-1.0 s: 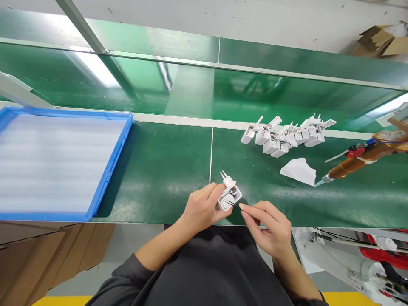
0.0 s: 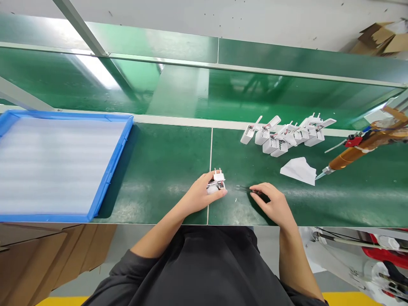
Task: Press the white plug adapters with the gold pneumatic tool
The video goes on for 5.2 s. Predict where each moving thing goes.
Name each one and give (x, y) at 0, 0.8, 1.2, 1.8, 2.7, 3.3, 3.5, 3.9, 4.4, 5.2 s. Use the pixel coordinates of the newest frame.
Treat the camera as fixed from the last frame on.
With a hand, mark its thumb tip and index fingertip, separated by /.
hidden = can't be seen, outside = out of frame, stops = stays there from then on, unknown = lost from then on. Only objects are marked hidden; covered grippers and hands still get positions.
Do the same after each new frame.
gold pneumatic tool: (356, 153) (356, 153) (356, 153) (356, 153) (356, 153) (348, 144) (355, 148) (360, 149) (358, 155) (349, 157)
black tweezers: (251, 190) (252, 202) (231, 192) (236, 191) (253, 181) stops
white plug adapter: (216, 184) (215, 186) (216, 187) (216, 187) (217, 188) (218, 192) (218, 193) (195, 166) (166, 142) (166, 142)
white plug adapter: (247, 134) (247, 134) (247, 134) (247, 134) (247, 134) (247, 134) (247, 134) (247, 134) (247, 134) (215, 181)
left hand: (223, 192)/(222, 174) (222, 194)/(221, 172) (219, 198)/(221, 171) (218, 196)/(221, 175) (218, 192)/(226, 173) (223, 192)/(222, 186) (221, 194)/(218, 185) (198, 168)/(194, 155) (221, 142)/(213, 116) (215, 188)/(218, 173)
right hand: (255, 194)/(252, 192) (255, 202)/(249, 202) (239, 195)/(233, 195) (233, 192)/(229, 191) (352, 195)/(400, 186) (314, 159)/(330, 147) (316, 158)/(331, 151) (323, 156)/(335, 152) (320, 161)/(321, 154) (285, 177)/(294, 161)

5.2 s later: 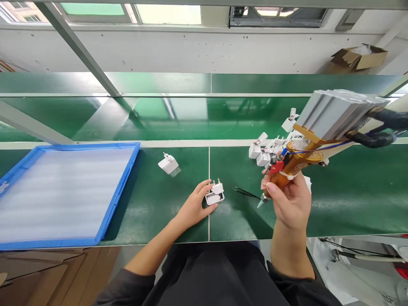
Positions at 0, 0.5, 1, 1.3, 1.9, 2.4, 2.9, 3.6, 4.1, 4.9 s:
gold pneumatic tool: (295, 163) (274, 167) (274, 165) (275, 165) (266, 166) (259, 165) (276, 162) (294, 160) (299, 163) (299, 168)
white plug adapter: (215, 196) (226, 209) (225, 207) (225, 208) (233, 211) (233, 204) (222, 208) (220, 191) (221, 196) (175, 168)
left hand: (215, 202)/(217, 187) (227, 214)/(231, 201) (227, 212)/(232, 200) (227, 213)/(232, 201) (242, 217)/(240, 202) (241, 212)/(238, 197) (225, 210)/(227, 202) (221, 195)/(223, 189) (223, 198)/(222, 191) (182, 169)/(175, 158)
right hand: (267, 184)/(272, 170) (226, 181)/(253, 170) (232, 181)/(245, 174) (230, 182)/(247, 175) (224, 180)/(247, 176) (235, 184)/(247, 177) (251, 170)/(269, 160) (262, 172)/(276, 168) (266, 174)/(278, 169) (268, 175)/(281, 175)

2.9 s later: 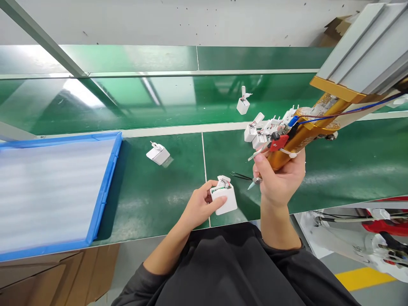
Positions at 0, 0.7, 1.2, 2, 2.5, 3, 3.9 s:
gold pneumatic tool: (295, 143) (302, 142) (302, 146) (303, 149) (307, 148) (303, 149) (310, 151)
white plug adapter: (158, 154) (158, 154) (158, 154) (155, 153) (140, 151) (125, 106) (53, 115)
white plug adapter: (224, 198) (219, 180) (221, 185) (166, 159) (157, 153) (137, 107) (66, 117)
white plug adapter: (243, 105) (243, 105) (243, 105) (243, 105) (243, 105) (243, 105) (213, 147)
left hand: (225, 198)/(225, 189) (219, 183)/(221, 176) (221, 186)/(220, 178) (173, 160)/(164, 148) (134, 138)/(145, 134) (147, 107)/(123, 93) (208, 170)/(211, 142)
right hand: (255, 154)/(273, 142) (265, 156)/(280, 150) (269, 157)/(281, 151) (270, 159)/(283, 157) (277, 158)/(287, 156) (279, 156)/(284, 154) (281, 160)/(289, 157)

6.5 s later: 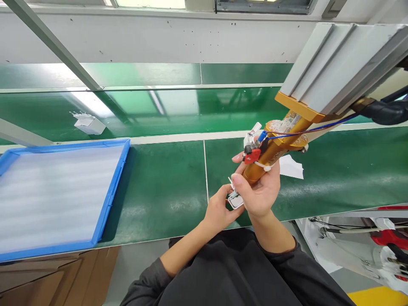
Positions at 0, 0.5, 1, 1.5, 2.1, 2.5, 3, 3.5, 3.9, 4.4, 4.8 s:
gold pneumatic tool: (270, 153) (288, 150) (289, 149) (286, 152) (286, 152) (292, 154) (302, 157) (307, 162) (308, 161) (296, 155) (284, 156)
white plug adapter: (235, 198) (221, 202) (216, 186) (217, 187) (218, 190) (209, 182) (162, 160) stops
white plug adapter: (248, 140) (248, 140) (248, 140) (248, 140) (248, 140) (248, 140) (248, 140) (248, 135) (220, 193) stops
left hand: (243, 203)/(238, 191) (224, 200)/(220, 195) (224, 192)/(221, 181) (215, 191)/(221, 181) (222, 191)/(218, 183) (212, 185)/(209, 175) (173, 152)/(145, 131) (248, 146)/(250, 122) (218, 204)/(224, 176) (217, 201)/(218, 182) (222, 200)/(217, 188)
right hand: (230, 176)/(246, 170) (250, 163)/(265, 153) (256, 162)/(269, 155) (256, 162)/(269, 160) (258, 162)/(268, 159) (268, 165)/(274, 161) (281, 166)/(285, 158) (283, 170)/(289, 164) (280, 171)/(288, 167) (267, 171)/(275, 161) (255, 173)/(264, 158)

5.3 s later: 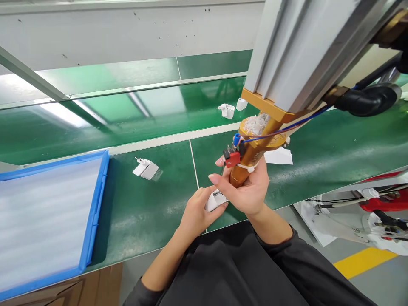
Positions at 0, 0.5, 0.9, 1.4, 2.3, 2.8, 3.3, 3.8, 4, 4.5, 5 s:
gold pneumatic tool: (251, 151) (251, 154) (247, 150) (248, 147) (273, 141) (275, 142) (277, 142) (280, 145) (277, 144) (274, 146) (280, 149)
white plug adapter: (215, 200) (218, 200) (222, 200) (227, 199) (211, 199) (207, 189) (207, 192) (195, 184) (162, 172) (133, 166) (129, 170)
white plug adapter: (242, 104) (242, 104) (242, 104) (242, 104) (242, 104) (242, 104) (242, 104) (242, 104) (242, 104) (242, 104) (170, 97)
left hand: (223, 202)/(220, 191) (226, 204)/(223, 192) (232, 201)/(228, 188) (238, 199)/(230, 188) (216, 203)/(211, 197) (209, 187)/(210, 181) (210, 193)/(210, 183) (197, 185)/(191, 180) (167, 172)/(158, 168) (139, 152)/(118, 139) (190, 112)/(186, 107)
right hand: (211, 177)/(231, 160) (219, 173)/(232, 163) (205, 177)/(226, 164) (211, 172)/(228, 159) (242, 156)/(254, 151) (245, 156)/(258, 150) (247, 158)/(258, 152) (250, 157)/(261, 154) (249, 157)/(261, 154) (248, 158)/(257, 154) (259, 157)/(264, 154)

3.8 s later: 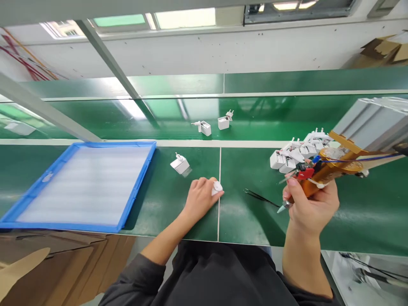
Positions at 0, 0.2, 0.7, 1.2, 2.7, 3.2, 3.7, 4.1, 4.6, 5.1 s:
gold pneumatic tool: (325, 173) (321, 171) (317, 173) (322, 177) hidden hidden (331, 175) (330, 178) (309, 172) (285, 166)
white plug adapter: (180, 165) (180, 165) (180, 165) (180, 165) (180, 165) (157, 141) (155, 120) stops
white plug adapter: (217, 187) (191, 168) (171, 157) (167, 159) (167, 159) (165, 140) (162, 122) stops
white plug adapter: (205, 128) (205, 128) (205, 128) (205, 128) (205, 128) (205, 128) (205, 128) (249, 143) (235, 195) (241, 207)
white plug adapter: (224, 122) (224, 122) (224, 122) (221, 108) (257, 158) stops
left hand: (220, 190)/(215, 182) (196, 169)/(190, 164) (179, 146)/(167, 132) (229, 120)/(226, 116) (207, 154)/(197, 129) (176, 143)/(164, 127) (206, 128)/(197, 118) (245, 160)/(237, 137) (225, 210)/(227, 180) (235, 212)/(239, 200)
right hand: (285, 177)/(299, 178) (285, 177)/(297, 177) (283, 177)/(293, 176) (295, 180)/(300, 178) unknown

